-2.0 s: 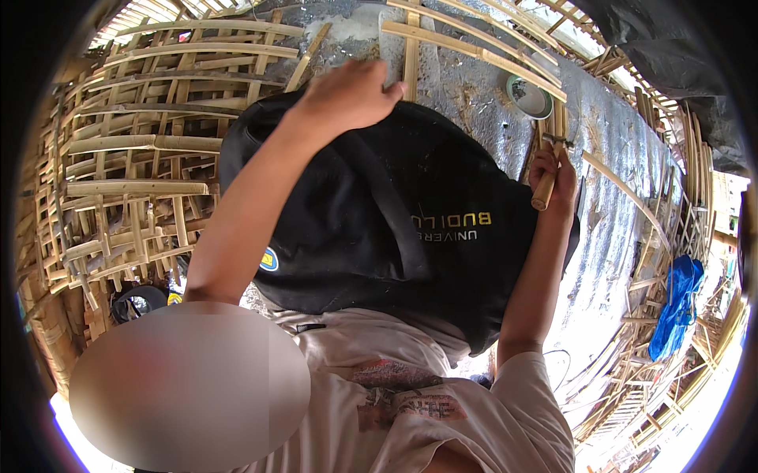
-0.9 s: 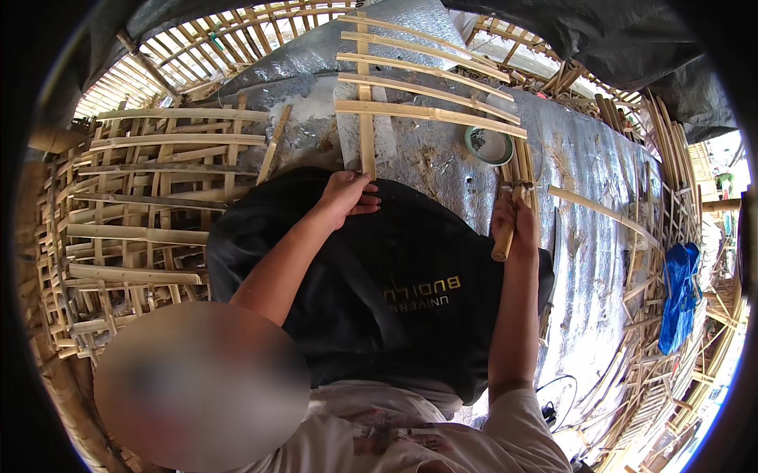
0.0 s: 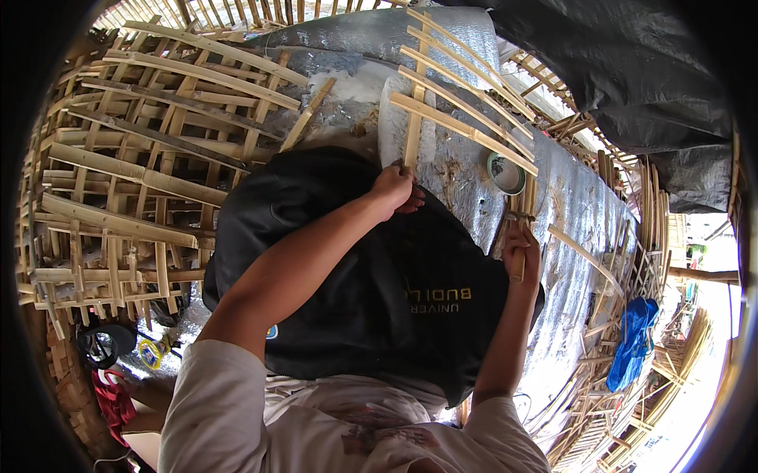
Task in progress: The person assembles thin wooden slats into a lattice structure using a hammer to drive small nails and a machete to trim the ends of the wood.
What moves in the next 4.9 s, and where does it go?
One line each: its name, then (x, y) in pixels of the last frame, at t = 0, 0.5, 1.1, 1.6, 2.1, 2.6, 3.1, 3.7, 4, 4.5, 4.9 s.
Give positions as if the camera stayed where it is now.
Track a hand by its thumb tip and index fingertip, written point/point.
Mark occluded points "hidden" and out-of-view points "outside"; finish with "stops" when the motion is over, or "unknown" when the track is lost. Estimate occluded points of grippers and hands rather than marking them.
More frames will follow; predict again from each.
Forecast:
hammer with wooden handle: (518, 245) (519, 242) (473, 202) (457, 198) (453, 193) (452, 193) (450, 192) (450, 188) (453, 187) (455, 188) (447, 189)
partly built bamboo lattice: (458, 101) (460, 101) (463, 103) (471, 107) (476, 108) stops
left hand: (412, 165)/(416, 182) (413, 165)/(419, 179) (409, 165)/(414, 184) (407, 169)/(409, 183) (406, 167)/(408, 181) (410, 166)/(413, 182) (414, 167)/(415, 179) (412, 155)/(418, 167) stops
right hand: (527, 223)/(519, 217) (532, 227)/(520, 218) (467, 180)/(461, 183) (450, 176)/(447, 177) (447, 171)/(445, 175) (449, 170)/(444, 176) (449, 171)/(444, 177) (449, 168)/(444, 173) (452, 168)/(445, 166) (453, 166)/(447, 167) (443, 169)/(438, 174)

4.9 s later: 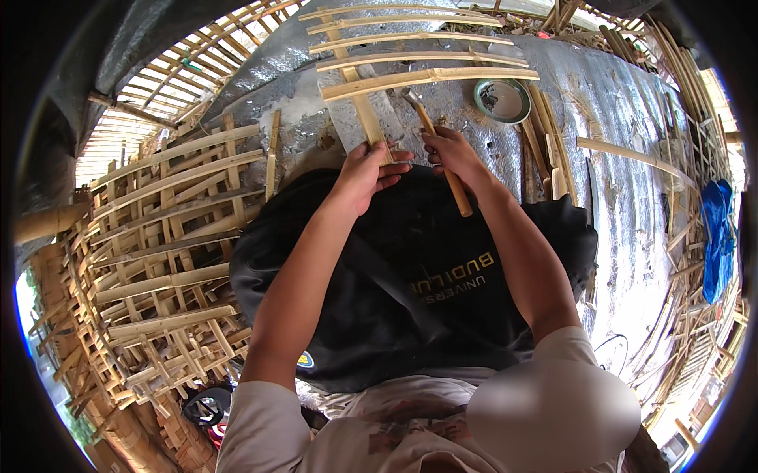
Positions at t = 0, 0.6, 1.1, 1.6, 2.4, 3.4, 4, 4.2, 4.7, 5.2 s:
hammer with wooden handle: (439, 151) (438, 156) (468, 153) (449, 139) (417, 118) (419, 116) (418, 114) (419, 116) (425, 116) (425, 105)
partly built bamboo lattice: (409, 56) (412, 53) (394, 55) (394, 55) (397, 53) (402, 51) (401, 52) (403, 50) (405, 51) (404, 37)
left hand: (381, 142)/(395, 147) (374, 117)/(388, 130) (386, 116)/(400, 128) (384, 118)/(400, 127) (378, 121)/(392, 134) (374, 121)/(389, 134) (374, 123)/(387, 133) (373, 122)/(386, 133) (374, 121)/(386, 133) (373, 115)/(387, 126)
right hand: (423, 134)/(422, 141) (424, 136)/(426, 144) (452, 150)/(453, 147) (435, 141)/(434, 128) (407, 120)/(406, 103) (411, 118)/(407, 99) (408, 120)/(406, 102) (410, 120)/(405, 103) (418, 117)/(420, 110) (415, 106)/(410, 90)

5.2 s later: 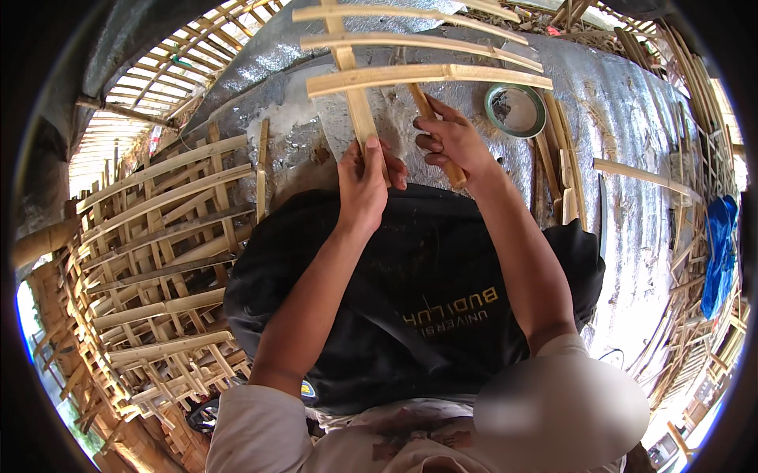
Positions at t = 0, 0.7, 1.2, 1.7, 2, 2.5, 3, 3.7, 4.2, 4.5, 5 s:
hammer with wooden handle: (431, 121) (430, 122) (429, 122) (425, 122) (424, 122) (420, 126) (420, 127) (423, 131) (470, 112) (401, 76) (391, 78)
left hand: (372, 136)/(388, 147) (355, 124)/(373, 135) (352, 121)/(372, 133) (352, 115)/(372, 124) (350, 107)/(369, 117) (345, 102)/(366, 121) (338, 102)/(362, 118) (351, 111)/(325, 107) (351, 118)/(342, 122) (352, 119)/(347, 123) (353, 116)/(350, 122)
right hand: (420, 123)/(414, 101) (419, 129)/(419, 107) (416, 130)/(419, 108) (413, 132)/(418, 109) (412, 131)/(418, 109) (409, 134)/(417, 111) (407, 135)/(412, 111) (411, 140)/(418, 116) (465, 127)/(470, 106) (414, 95)/(422, 81) (404, 99)/(408, 87)

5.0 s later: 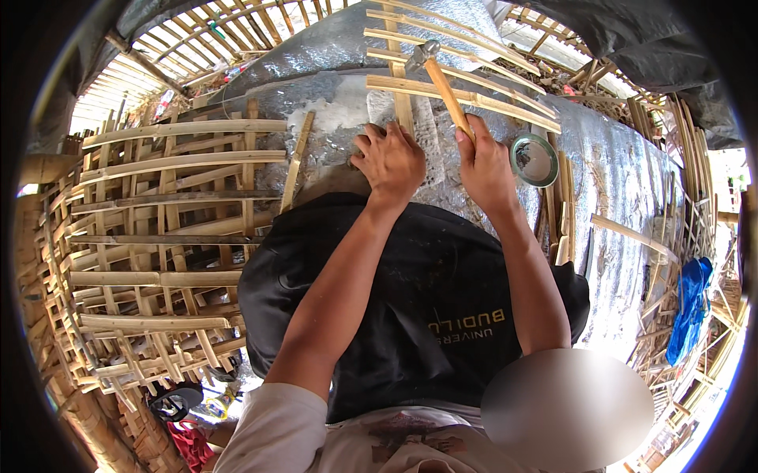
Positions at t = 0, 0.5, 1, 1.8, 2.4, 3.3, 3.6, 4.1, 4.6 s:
hammer with wooden handle: (456, 111) (453, 111) (442, 109) (428, 125) (531, 187) (613, 225) (612, 220) (616, 231) (616, 231)
short bamboo stick: (556, 214) (556, 214) (556, 214) (556, 214) (556, 214) (556, 214) (545, 197) (562, 218) (562, 218)
left hand: (403, 133)/(395, 138) (400, 139)/(389, 139) (398, 140)/(368, 121) (409, 136)/(366, 120) (419, 126)/(374, 96) (544, 223)/(535, 211) (540, 215)/(531, 209) (518, 168)/(499, 163) (503, 166)/(490, 162)
right hand: (463, 133)/(467, 123) (458, 135)/(463, 109) (447, 137)/(448, 109) (438, 148)/(440, 121) (540, 184)/(530, 186) (629, 221)/(618, 218) (633, 220)/(620, 217) (634, 229)/(623, 225) (633, 228)/(623, 226)

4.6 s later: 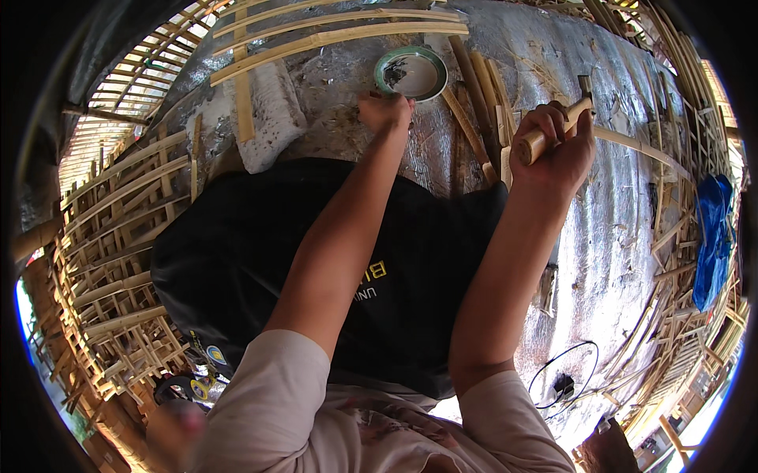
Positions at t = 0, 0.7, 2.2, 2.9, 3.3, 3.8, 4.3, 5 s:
hammer with wooden handle: (559, 123) (559, 123) (565, 126) (564, 126) (565, 126) (590, 134) (639, 157) (430, 171)
long bamboo slat: hidden hidden (504, 119) (504, 119) (515, 122) (494, 99) (335, 34) (119, 131)
short bamboo stick: (467, 127) (467, 127) (458, 96) (460, 92) (460, 92) (460, 92) hidden hidden
left hand: (401, 91)/(385, 91) (402, 82)/(386, 82) (484, 131)/(474, 134) (510, 161)/(496, 149) (522, 142)/(507, 132) (507, 99)/(491, 89) outside unknown
right hand: (587, 113)/(567, 112) (587, 110)/(567, 113) (587, 111)/(574, 118) (587, 110)/(574, 117) (590, 112)/(576, 119) (615, 122)/(599, 125) (660, 151)/(645, 143) (400, 189)/(410, 150)

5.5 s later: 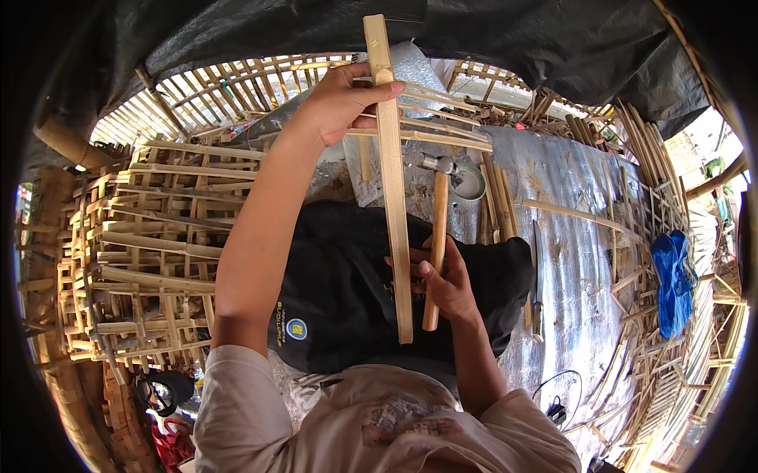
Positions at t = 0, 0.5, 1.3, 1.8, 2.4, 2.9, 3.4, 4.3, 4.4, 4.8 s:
hammer with wooden handle: (438, 240) (432, 254) (440, 247) (430, 245) (457, 249) (504, 205) (482, 185) (452, 189) (452, 188) (462, 183)
long bamboo slat: (393, 171) (408, 219) (426, 232) (418, 234) (382, 188) (416, 124) (436, 111) (426, 115) stops
left hand: (405, 87)/(395, 82) (388, 118)/(368, 114) (377, 319)/(382, 279) (427, 322)/(420, 286) (340, 152)/(345, 168) (432, 38)/(417, 58) (477, 31)/(453, 55) (460, 14)/(451, 34) (461, 14)/(452, 34) (449, 9)/(442, 26)
right hand: (420, 264)/(425, 245) (409, 274)/(420, 258) (426, 241)/(426, 233) (420, 231)/(412, 223) (451, 241)/(446, 238) (497, 210)/(490, 201) (481, 191)/(480, 177) (452, 195)/(455, 191) (452, 194)/(456, 191) (456, 187)/(461, 184)

